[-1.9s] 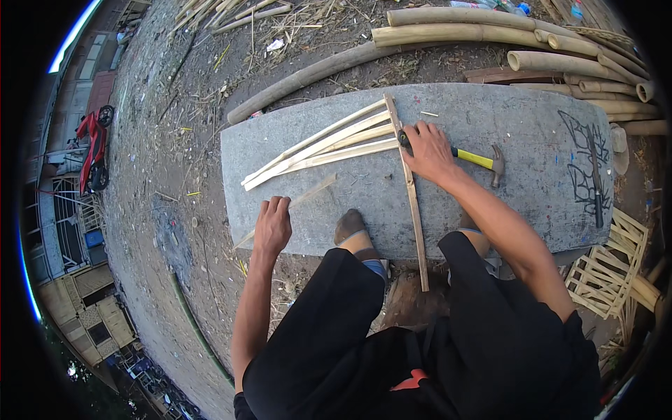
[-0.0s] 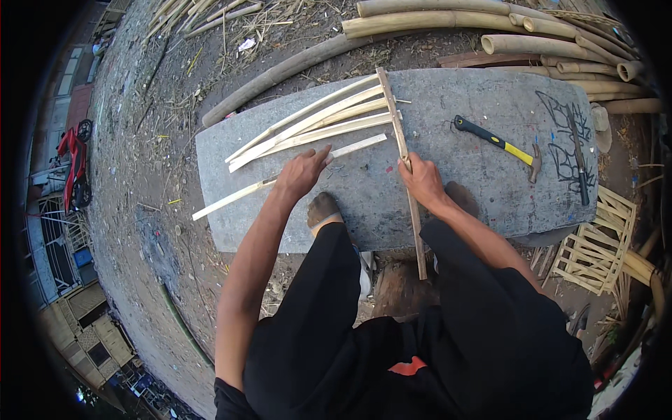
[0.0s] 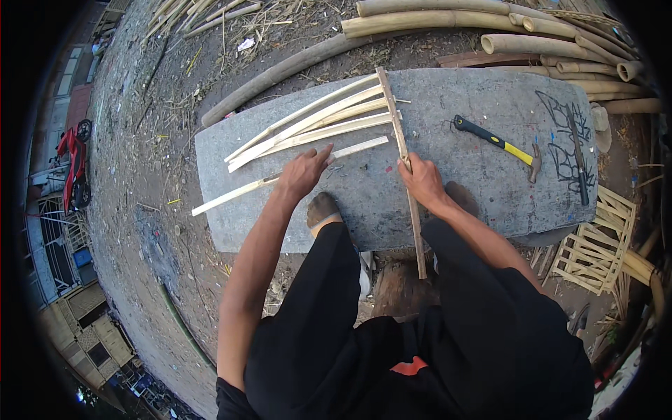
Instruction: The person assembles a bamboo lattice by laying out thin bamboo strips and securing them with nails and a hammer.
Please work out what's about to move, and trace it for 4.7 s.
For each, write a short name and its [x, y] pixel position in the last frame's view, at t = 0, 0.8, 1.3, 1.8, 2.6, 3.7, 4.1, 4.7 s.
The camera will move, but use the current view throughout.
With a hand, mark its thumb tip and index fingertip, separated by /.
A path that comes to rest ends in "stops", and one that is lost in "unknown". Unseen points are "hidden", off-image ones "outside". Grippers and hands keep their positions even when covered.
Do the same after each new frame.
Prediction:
thin pale bamboo strip: [288, 174] [311, 162] [313, 157] stops
small metal nail: hidden hidden hidden hidden hidden hidden [315, 194] [372, 205]
left hand: [330, 162]/[329, 146] [345, 154]/[344, 140] [352, 149]/[353, 131] [349, 149]/[348, 133] [330, 193]/[323, 178] [315, 197]/[316, 178] [315, 197]/[309, 175] [373, 209]/[361, 192]
right hand: [398, 163]/[407, 166] [405, 157]/[417, 164] [403, 158]/[415, 162] [404, 158]/[416, 161] [407, 159]/[421, 158] [442, 153]/[442, 158] [442, 156]/[443, 158] [385, 209]/[379, 203]

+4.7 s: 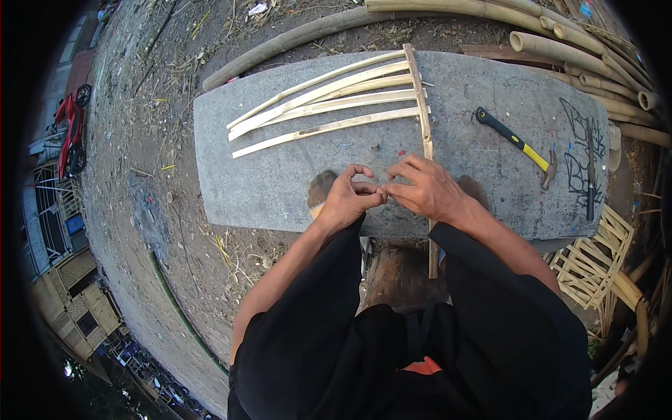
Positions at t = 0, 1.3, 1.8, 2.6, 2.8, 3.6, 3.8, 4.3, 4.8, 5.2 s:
yellow and black claw hammer: [523, 146] [523, 146] [523, 146] [523, 146] [523, 146] [519, 155] [520, 163] [515, 140] [480, 132] [465, 133]
small metal nail: [381, 190] [416, 105] [417, 109] [425, 112] stops
left hand: [382, 194]/[370, 174] [416, 106]/[410, 102] [418, 109]/[413, 104] [421, 113]/[418, 107] [419, 114]/[416, 108] [423, 116]/[421, 110] [420, 117]/[417, 108] [420, 117]/[405, 95] [419, 116]/[400, 91] [420, 117]/[397, 93]
right hand: [395, 196]/[390, 189] [526, 163]/[533, 141] [521, 163]/[528, 146] [519, 163]/[528, 146] [516, 161]/[524, 145] [516, 163]/[520, 150] [520, 164]/[523, 159] [507, 162]/[516, 155] [478, 153]/[485, 144] [470, 154]/[473, 139]

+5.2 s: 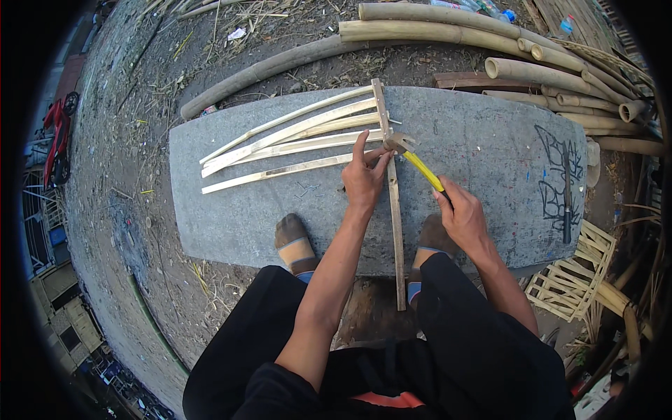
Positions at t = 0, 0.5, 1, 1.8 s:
left hand: [388, 155]/[366, 132] [386, 156]/[364, 132] [390, 160]/[368, 137] [389, 163]/[376, 147]

